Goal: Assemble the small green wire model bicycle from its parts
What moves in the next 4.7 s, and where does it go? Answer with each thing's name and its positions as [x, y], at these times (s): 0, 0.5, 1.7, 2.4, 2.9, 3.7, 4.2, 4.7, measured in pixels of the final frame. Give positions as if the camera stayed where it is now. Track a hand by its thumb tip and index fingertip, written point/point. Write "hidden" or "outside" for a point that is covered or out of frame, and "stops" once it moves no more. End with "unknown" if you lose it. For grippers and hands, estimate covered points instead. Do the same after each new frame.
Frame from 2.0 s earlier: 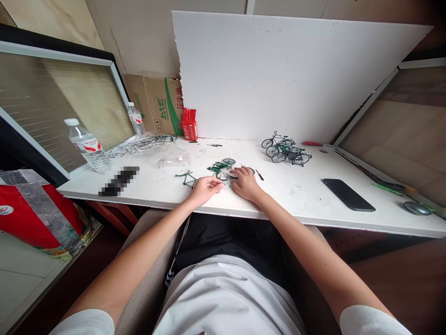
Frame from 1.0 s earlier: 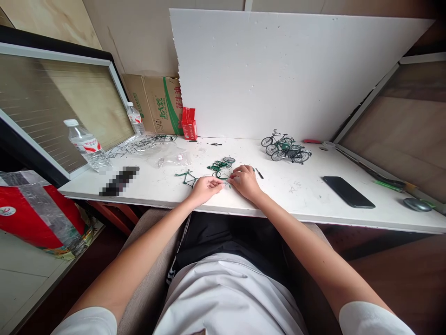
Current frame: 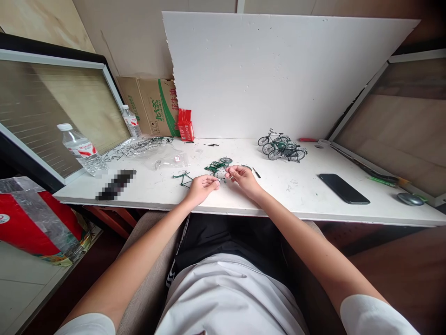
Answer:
left hand: [222, 182]/[217, 180] [216, 175]/[211, 176] [219, 179]/[216, 177] [218, 177]/[217, 176] stops
right hand: [228, 168]/[227, 174] [220, 178]/[220, 175] [216, 184]/[217, 168] [223, 172]/[221, 177] [224, 171]/[222, 172] [221, 175]/[221, 175] stops

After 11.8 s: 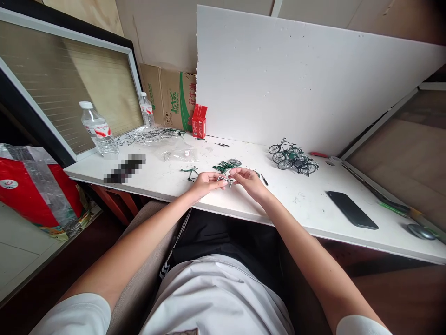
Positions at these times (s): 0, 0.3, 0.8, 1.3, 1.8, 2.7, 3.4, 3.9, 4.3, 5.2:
right hand: [232, 172]/[229, 175] [234, 169]/[232, 172] [235, 169]/[232, 170] [230, 177]/[228, 176] [230, 178]/[227, 178] stops

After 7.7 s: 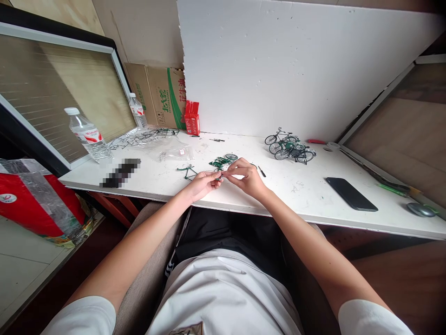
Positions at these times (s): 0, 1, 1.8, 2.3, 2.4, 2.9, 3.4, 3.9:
small black screwdriver: [262, 171] [262, 171] [262, 171] [262, 171] [262, 171] [263, 169] [236, 172] [227, 175]
right hand: [225, 176]/[221, 175] [225, 175]/[223, 173] [250, 167]/[254, 166] [263, 179]/[268, 183] [261, 177]/[266, 179] [266, 173]/[265, 173] [236, 164]/[238, 169] [224, 170]/[227, 178]

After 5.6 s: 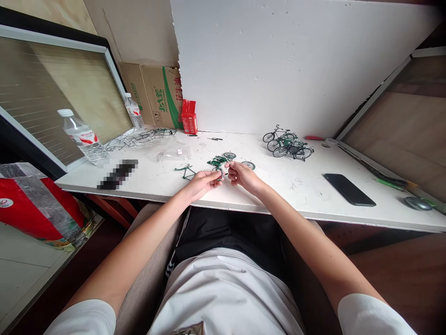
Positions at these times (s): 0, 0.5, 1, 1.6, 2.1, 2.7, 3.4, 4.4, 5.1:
small black screwdriver: [227, 172] [242, 153] [229, 163] [231, 163] [229, 165] stops
right hand: [228, 162]/[227, 168] [241, 148]/[242, 152] [234, 158]/[230, 163] [231, 162]/[233, 155] [229, 162]/[229, 157] [228, 163]/[227, 159] stops

